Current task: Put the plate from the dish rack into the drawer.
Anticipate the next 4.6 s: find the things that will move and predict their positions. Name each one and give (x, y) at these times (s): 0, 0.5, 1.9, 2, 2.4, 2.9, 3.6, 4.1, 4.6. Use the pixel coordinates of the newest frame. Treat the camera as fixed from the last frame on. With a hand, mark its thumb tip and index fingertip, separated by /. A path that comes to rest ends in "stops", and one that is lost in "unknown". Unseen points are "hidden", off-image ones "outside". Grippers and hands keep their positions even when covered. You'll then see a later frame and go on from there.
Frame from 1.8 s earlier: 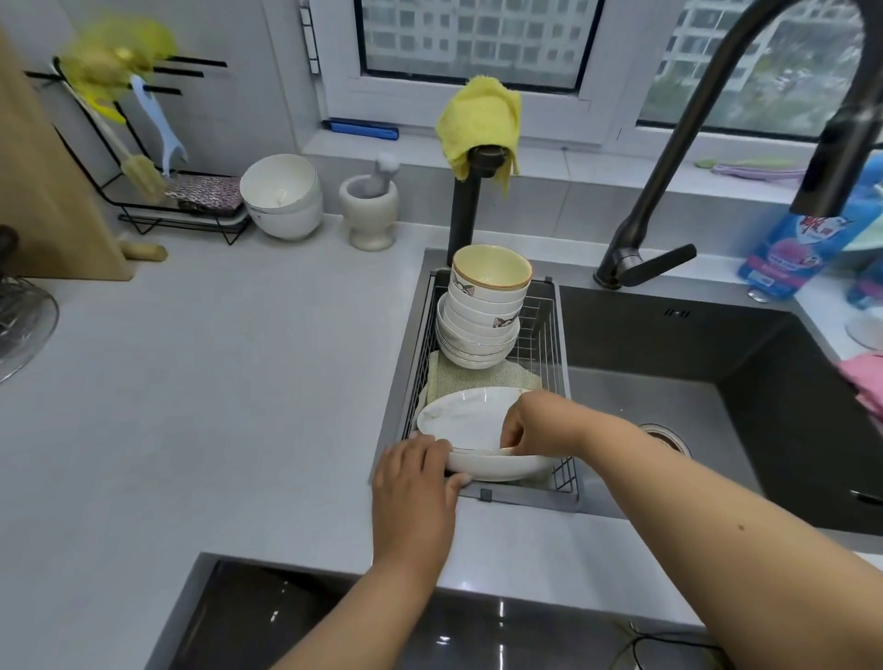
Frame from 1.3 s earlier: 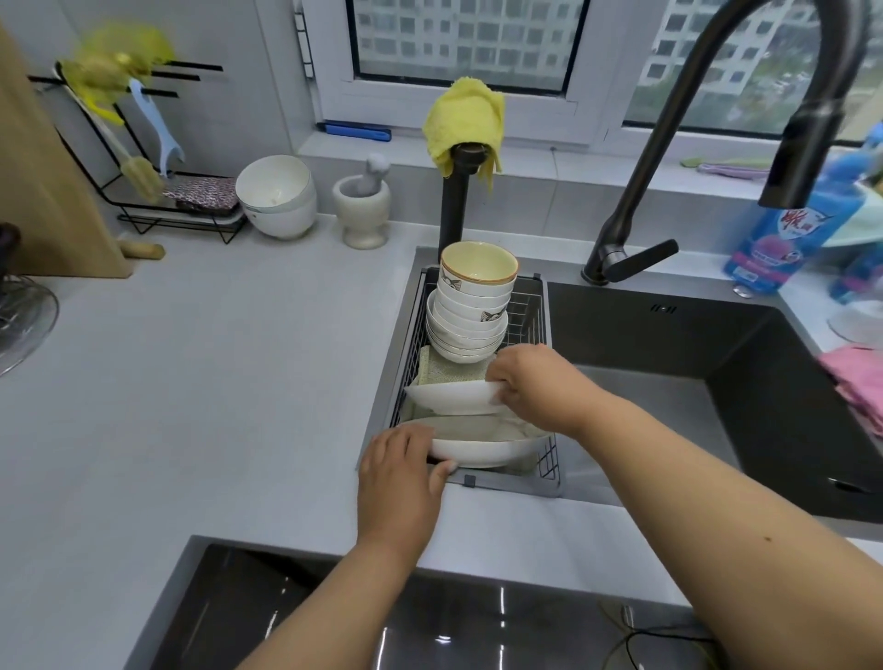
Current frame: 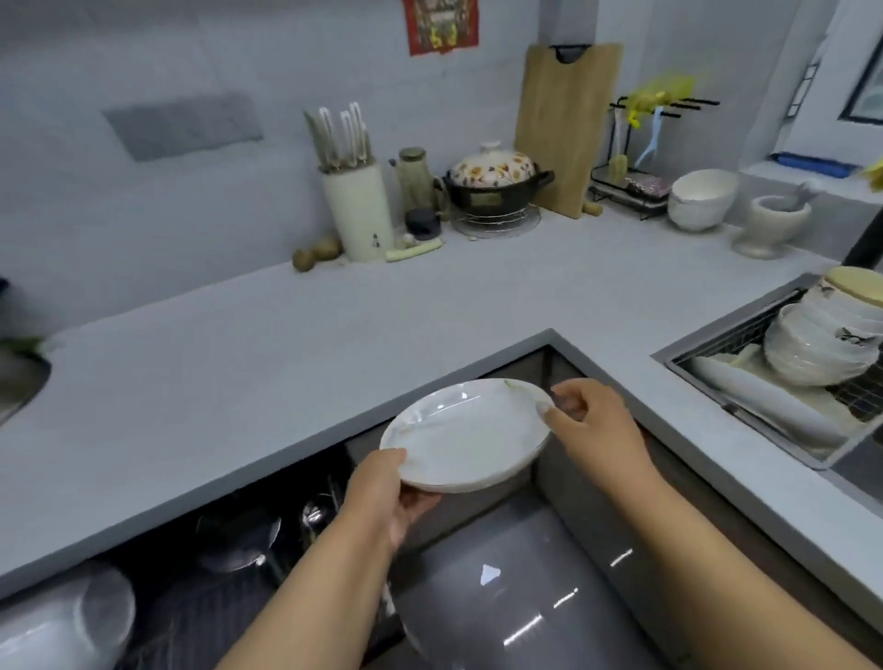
white shallow plate: (468, 434) (240, 562) (106, 632) (106, 628) (109, 633) (104, 632) (102, 621) stops
left hand: (409, 458)/(415, 446) (161, 645)/(176, 635) outside outside outside outside outside (197, 570)/(207, 544) (534, 455)/(530, 429)
right hand: (539, 402)/(547, 394) (269, 527)/(266, 528) (66, 615)/(107, 579) (59, 613)/(104, 580) (48, 613)/(84, 593) (49, 599)/(84, 592) (31, 650)/(57, 637) (277, 507)/(286, 530) (658, 384)/(663, 388)

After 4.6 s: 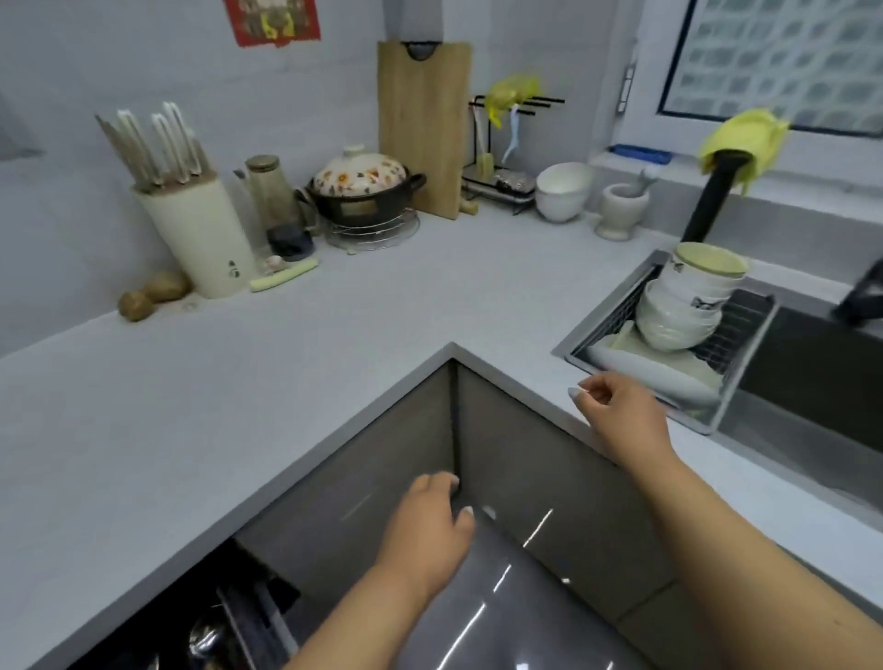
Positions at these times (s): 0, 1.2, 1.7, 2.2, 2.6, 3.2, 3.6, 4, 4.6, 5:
white shallow plate: (651, 372) (451, 401) outside outside outside outside outside outside outside outside
left hand: (468, 499)/(457, 467) (374, 414)/(407, 429) outside outside outside outside outside outside outside outside
right hand: (575, 390)/(579, 392) (482, 434)/(496, 403) (162, 630)/(206, 588) outside outside outside outside outside outside outside

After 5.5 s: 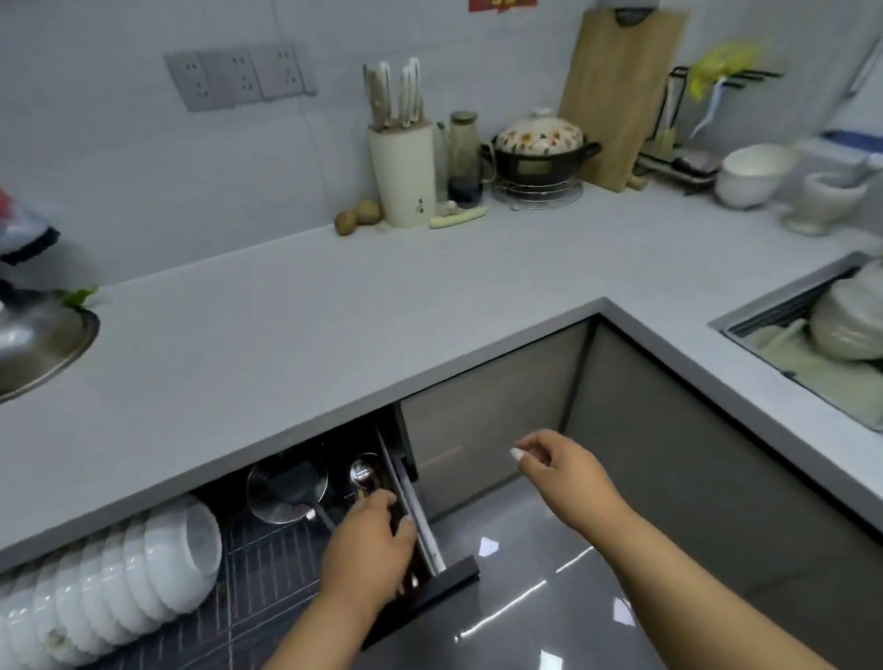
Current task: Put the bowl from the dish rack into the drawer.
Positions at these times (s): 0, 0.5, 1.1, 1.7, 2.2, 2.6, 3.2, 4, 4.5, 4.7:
yellow patterned bowl: hidden outside outside outside outside outside (718, 338) (130, 639) outside outside
left hand: (406, 508)/(399, 491) (659, 416)/(638, 399) (773, 352)/(738, 313) (765, 337)/(736, 317) (759, 342)/(732, 321) (751, 295)/(732, 292) (664, 343)/(665, 355) (93, 639)/(145, 622) outside outside
right hand: (514, 448)/(516, 452) (788, 394)/(784, 402) outside outside outside outside (751, 344)/(732, 363) (189, 585)/(202, 585) outside outside

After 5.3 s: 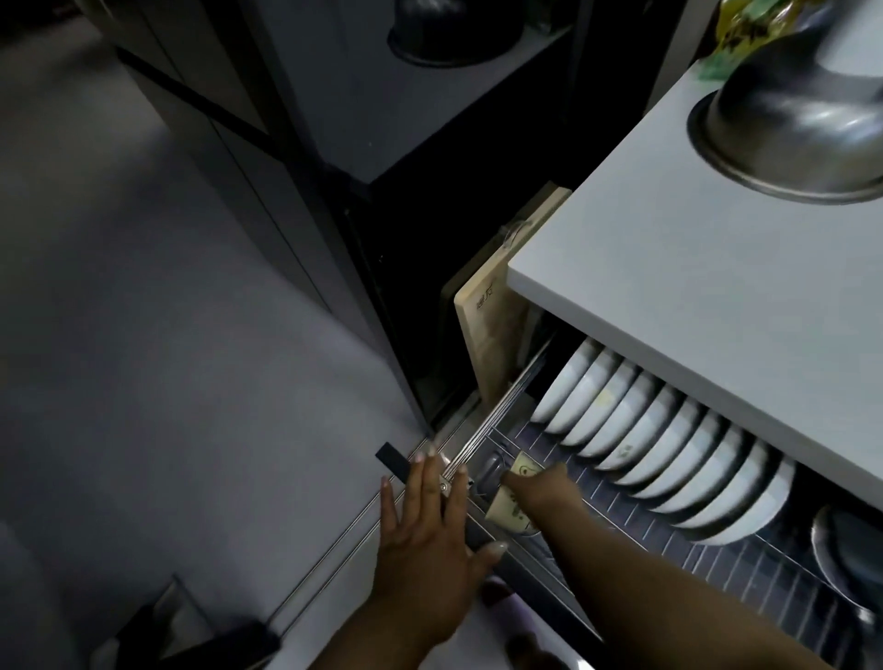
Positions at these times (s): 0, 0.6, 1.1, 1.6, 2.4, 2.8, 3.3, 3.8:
left hand: (498, 536)/(455, 493) (500, 537)/(470, 474) (627, 617)/(580, 516) outside unknown
right hand: (498, 470)/(536, 479) (521, 463)/(542, 493) (741, 593)/(735, 604) outside unknown

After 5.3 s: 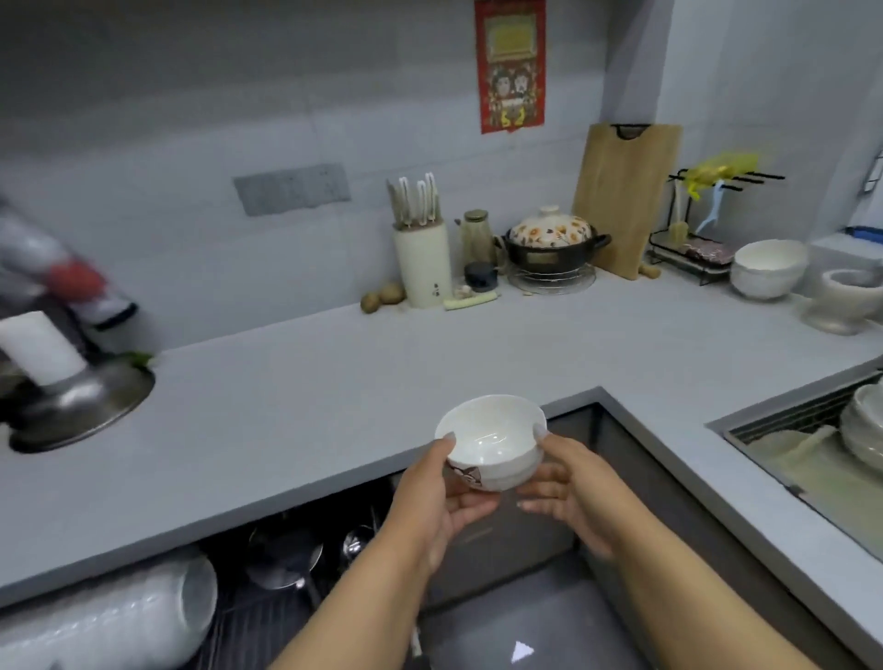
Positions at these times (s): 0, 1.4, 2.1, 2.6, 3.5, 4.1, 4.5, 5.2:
white bowl with dark motif: (491, 441) outside outside outside outside stops
left hand: (458, 440)/(471, 452) outside outside outside outside (380, 582)/(378, 548) (618, 534)/(603, 500) (756, 456)/(736, 418)
right hand: (530, 429)/(518, 445) outside outside outside (63, 636)/(69, 647) (445, 529)/(453, 548) (714, 504)/(715, 520) outside

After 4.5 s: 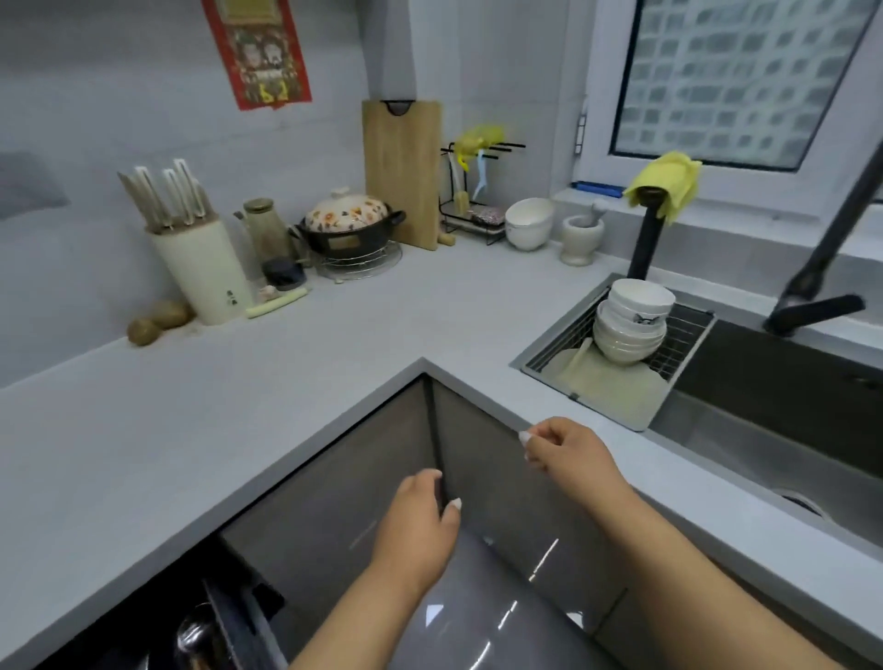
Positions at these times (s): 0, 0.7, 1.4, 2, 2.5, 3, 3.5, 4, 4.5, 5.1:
white bowl: (642, 298) (642, 298) (640, 294) (629, 277) (548, 360) (426, 439) (193, 621) outside outside outside
left hand: (456, 493)/(440, 466) (547, 379)/(529, 353) (554, 370)/(540, 354) (547, 335)/(532, 321) (526, 353)/(529, 358) (390, 437)/(405, 444) (109, 666)/(168, 661) outside outside outside
right hand: (520, 435)/(524, 448) (626, 367)/(626, 373) (633, 306)/(632, 312) (628, 295)/(625, 297) (561, 383)/(561, 378) (453, 422)/(461, 423) (208, 590)/(214, 595) outside outside outside

